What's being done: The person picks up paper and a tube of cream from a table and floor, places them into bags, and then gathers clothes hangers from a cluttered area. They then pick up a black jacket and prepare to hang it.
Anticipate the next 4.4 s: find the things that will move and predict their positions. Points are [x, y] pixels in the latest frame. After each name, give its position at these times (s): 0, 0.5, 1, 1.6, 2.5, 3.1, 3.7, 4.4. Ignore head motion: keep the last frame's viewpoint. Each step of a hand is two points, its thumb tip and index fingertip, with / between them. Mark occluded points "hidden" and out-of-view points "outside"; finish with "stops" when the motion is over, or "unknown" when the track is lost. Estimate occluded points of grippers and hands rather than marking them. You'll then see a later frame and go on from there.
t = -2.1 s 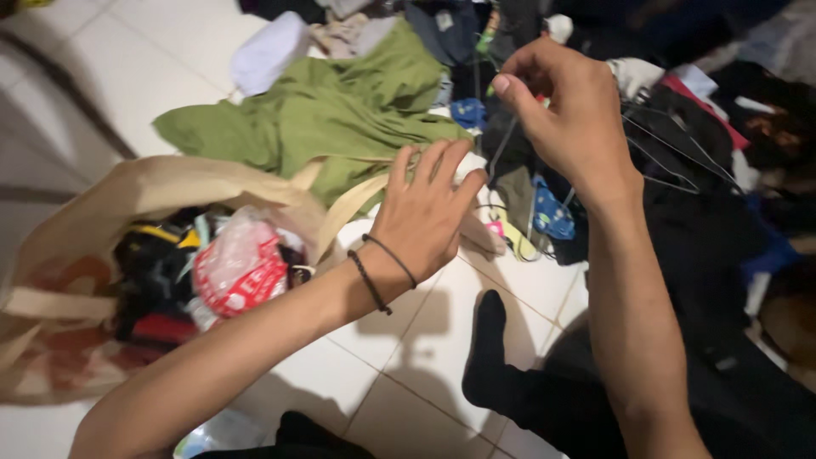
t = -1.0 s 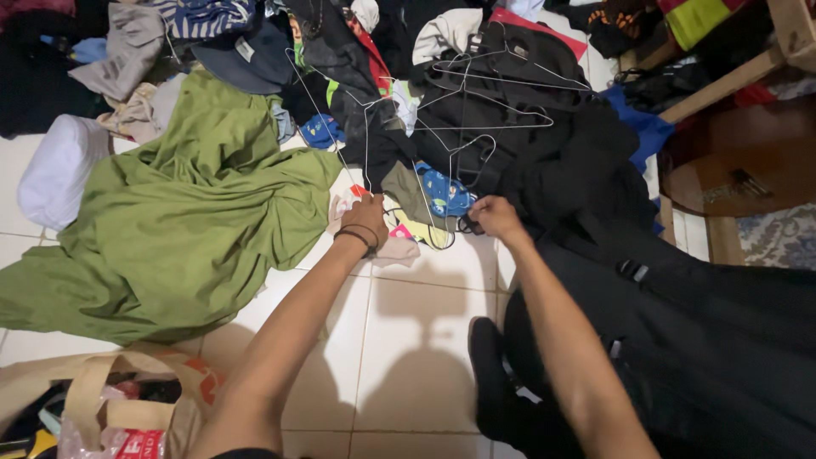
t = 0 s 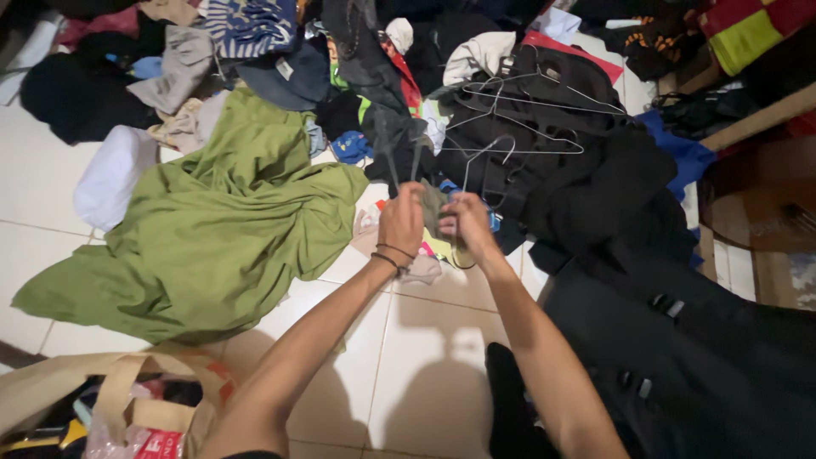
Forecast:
white wire hanger: [402, 153] [428, 144] [394, 99] [434, 86] [383, 109] [423, 66] [479, 125] [460, 131]
white wire hanger: [465, 191] [461, 170] [462, 200] [651, 231] [576, 267] [572, 270] [515, 258] [433, 249]
white wire hanger: hidden hidden hidden hidden [413, 226] [390, 317] [366, 366] [366, 366]
left hand: [416, 201]/[418, 190] [429, 230]/[433, 222] [383, 177]/[378, 169] [405, 154]/[402, 146] [342, 163]/[351, 168] [339, 134]/[355, 141] [372, 153]/[379, 171] [342, 158]/[352, 181]
right hand: [453, 204]/[453, 196] [462, 187]/[453, 185] [473, 184]/[482, 198] [644, 147]/[646, 132] [565, 191]/[562, 191] [563, 170]/[562, 160] [512, 186]/[509, 181] [442, 217]/[441, 213]

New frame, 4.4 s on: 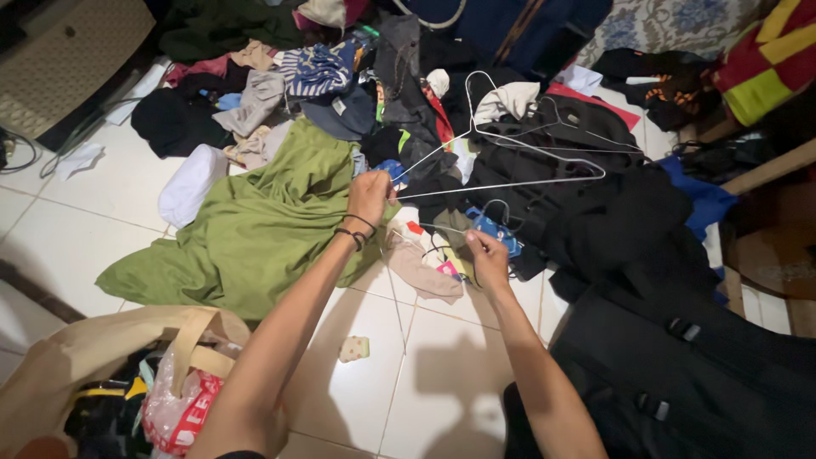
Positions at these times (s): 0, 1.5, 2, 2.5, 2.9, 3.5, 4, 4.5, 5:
white wire hanger: [487, 158] [503, 229] [494, 222] [428, 182] [384, 176] [351, 142] [346, 119] [425, 195] [434, 203]
white wire hanger: [459, 249] [507, 235] [494, 224] [429, 184] [384, 179] [352, 145] [347, 122] [425, 197] [434, 206]
white wire hanger: [398, 287] [398, 287] [398, 287] [400, 272] [401, 261] [404, 243] [461, 216] [448, 229] [443, 235]
left hand: [384, 176]/[391, 197] [414, 218]/[413, 232] [438, 205]/[431, 208] [371, 183]/[365, 188] [330, 180]/[328, 183] [299, 154]/[298, 159] [324, 152]/[330, 160] [419, 218]/[424, 223] [430, 222]/[437, 231]
right hand: [468, 238]/[467, 235] [515, 197]/[518, 195] [494, 202]/[508, 185] [369, 314]/[377, 286] [391, 276]/[394, 270] [468, 192]/[471, 201] [491, 180]/[480, 172] [430, 209]/[423, 206] [444, 215]/[440, 209]

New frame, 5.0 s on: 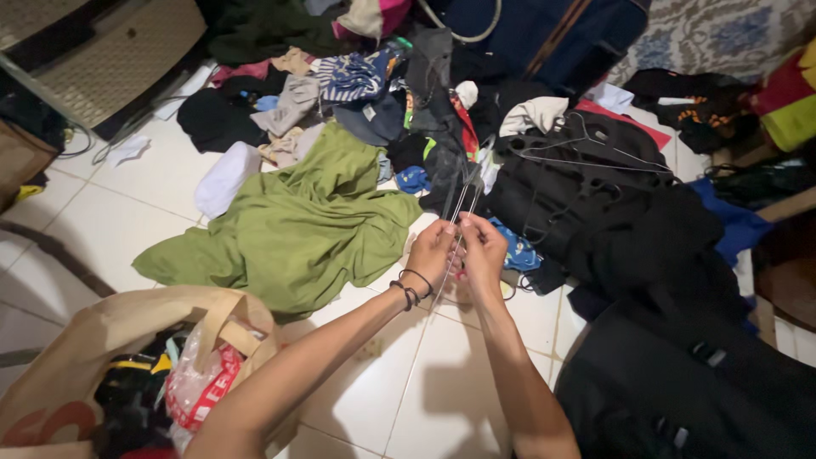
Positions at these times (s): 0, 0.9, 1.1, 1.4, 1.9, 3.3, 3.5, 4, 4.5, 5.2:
white wire hanger: [456, 210] [455, 194] [451, 185] [448, 177] [437, 167] [457, 206] [463, 209] [472, 219] [463, 226] [438, 255]
white wire hanger: [456, 213] [455, 197] [451, 188] [448, 180] [438, 169] [457, 209] [463, 211] [472, 221] [463, 226] [438, 255]
white wire hanger: [465, 236] [464, 204] [461, 197] [455, 187] [444, 178] [455, 215] [461, 218] [471, 223] [463, 228] [434, 255]
black plastic hanger: [546, 201] [545, 200] [556, 195] [576, 186] [574, 173] [458, 231] [460, 233] [455, 238] [457, 238] [438, 271]
left hand: [452, 229]/[458, 238] [438, 223]/[441, 231] [432, 215]/[436, 224] [427, 207]/[432, 217] [419, 199]/[423, 209] [406, 207]/[405, 220] [421, 207]/[411, 226] [442, 227]/[431, 245] [455, 245]/[439, 249] [458, 211]/[470, 204]
right hand: [466, 222]/[462, 216] [533, 228]/[546, 228] [556, 218]/[553, 223] [579, 219]/[572, 219] [596, 196]/[577, 202] [577, 202]/[569, 225] [567, 206]/[562, 220] [516, 199]/[531, 187] [462, 207]/[475, 195] [452, 223]/[451, 209]

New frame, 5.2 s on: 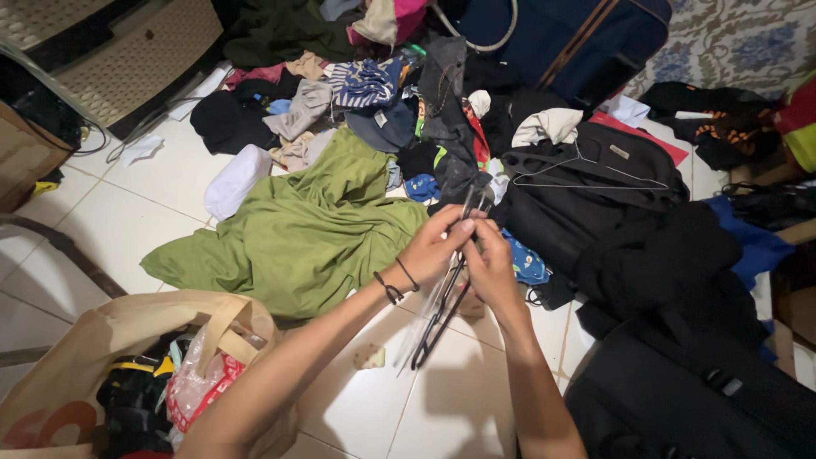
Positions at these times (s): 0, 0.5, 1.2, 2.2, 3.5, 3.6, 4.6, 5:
white wire hanger: [449, 268] [462, 245] [467, 219] [484, 185] [490, 190] [482, 189] [460, 192] [428, 184]
white wire hanger: [449, 268] [462, 245] [467, 219] [484, 185] [490, 190] [482, 189] [460, 192] [428, 184]
white wire hanger: [446, 270] [462, 248] [466, 223] [487, 193] [490, 193] [482, 191] [460, 195] [428, 186]
white wire hanger: [584, 175] [584, 175] [584, 175] [620, 147] [590, 159] [574, 166] [612, 151] [580, 145]
black plastic hanger: [449, 287] [455, 264] [461, 236] [477, 204] [496, 203] [489, 208] [477, 211] [451, 209]
black plastic hanger: [580, 185] [580, 185] [580, 185] [589, 168] [538, 187] [528, 195] [546, 179] [518, 181]
left hand: [471, 224]/[483, 217] [464, 214]/[477, 224] [470, 164]/[470, 187] [463, 127]/[462, 152] [529, 151]/[516, 129] [518, 150]/[507, 132] [511, 145]/[495, 153] [476, 134]/[465, 131]
right hand: [464, 235]/[463, 221] [456, 241]/[463, 218] [566, 196]/[579, 186] [603, 188]/[610, 177] [508, 216]/[503, 192] [502, 217]/[499, 200] [531, 193]/[536, 198] [555, 235]/[557, 234]

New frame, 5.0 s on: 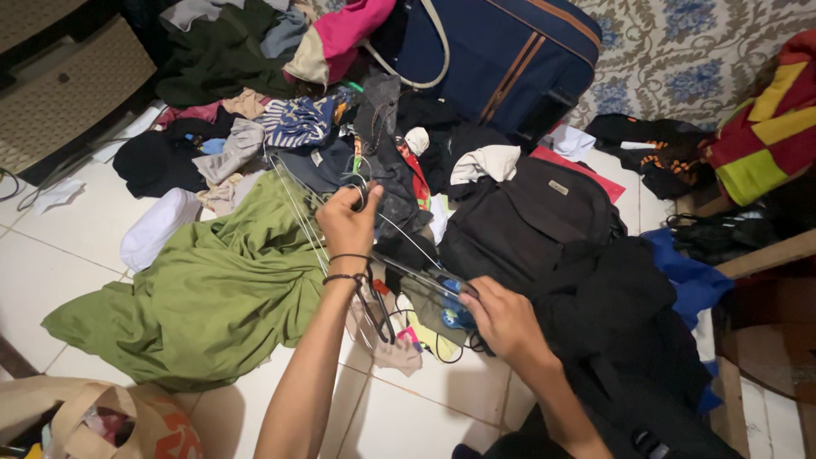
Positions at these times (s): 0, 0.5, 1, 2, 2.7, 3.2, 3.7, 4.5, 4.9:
white wire hanger: [331, 242] [343, 253] [361, 248] [431, 288] [442, 295] [451, 304] [467, 323] [460, 310] [455, 314]
white wire hanger: [331, 242] [343, 253] [361, 248] [431, 288] [442, 295] [451, 304] [467, 323] [460, 310] [455, 314]
white wire hanger: [331, 245] [343, 255] [361, 251] [431, 288] [442, 295] [451, 304] [467, 323] [460, 310] [455, 314]
white wire hanger: [389, 249] [396, 253] [416, 261] [435, 288] [445, 295] [453, 304] [469, 322] [460, 309] [455, 313]
black plastic hanger: [357, 268] [364, 272] [378, 281] [432, 298] [448, 308] [458, 313] [474, 329] [464, 316] [458, 320]
black plastic hanger: [395, 252] [399, 259] [416, 267] [444, 295] [451, 299] [458, 306] [476, 322] [464, 309] [458, 314]
left hand: [380, 189]/[370, 186] [380, 185]/[373, 181] [417, 202]/[410, 192] [454, 230]/[454, 224] [454, 245]/[460, 248] [463, 249]/[470, 266] [429, 247]/[408, 244] [440, 263]/[472, 278] [458, 272]/[458, 289]
right hand: [463, 296]/[467, 293] [461, 336]/[469, 285] [455, 318]/[458, 305] [444, 262]/[439, 243] [441, 284]/[439, 272] [447, 293]/[450, 298] [463, 297]/[473, 318] [449, 313]/[453, 321] [443, 337]/[452, 349]

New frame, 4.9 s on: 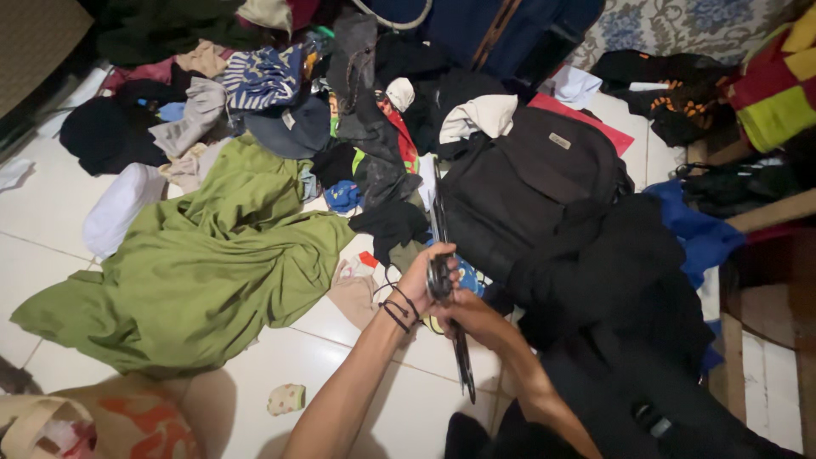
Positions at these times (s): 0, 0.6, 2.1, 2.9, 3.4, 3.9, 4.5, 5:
white wire hanger: [446, 287] [459, 270] [452, 277] [467, 288] [454, 287] [467, 269] [443, 250] [430, 221]
white wire hanger: [446, 287] [459, 270] [452, 277] [467, 288] [454, 287] [467, 269] [443, 250] [430, 221]
white wire hanger: [446, 287] [459, 270] [452, 277] [467, 288] [454, 287] [467, 269] [443, 250] [430, 221]
white wire hanger: [446, 287] [459, 270] [452, 277] [467, 288] [454, 287] [467, 269] [443, 250] [430, 221]
black plastic hanger: [450, 293] [459, 270] [448, 277] [463, 290] [454, 289] [461, 268] [441, 250] [427, 221]
black plastic hanger: [450, 287] [462, 264] [452, 272] [467, 284] [457, 284] [463, 265] [443, 247] [429, 218]
left hand: [449, 242]/[449, 260] [435, 217]/[425, 232] [424, 274]/[417, 262] [435, 282]/[415, 272] [432, 274]/[417, 265] [433, 253]/[430, 235] [416, 246]/[402, 235] [399, 221]/[381, 210]
right hand: [435, 310]/[445, 322] [470, 276]/[480, 291] [480, 270]/[489, 257] [485, 286]/[493, 274] [478, 281]/[488, 267] [492, 258]/[498, 256] [463, 253]/[475, 245] [457, 218]/[466, 207]

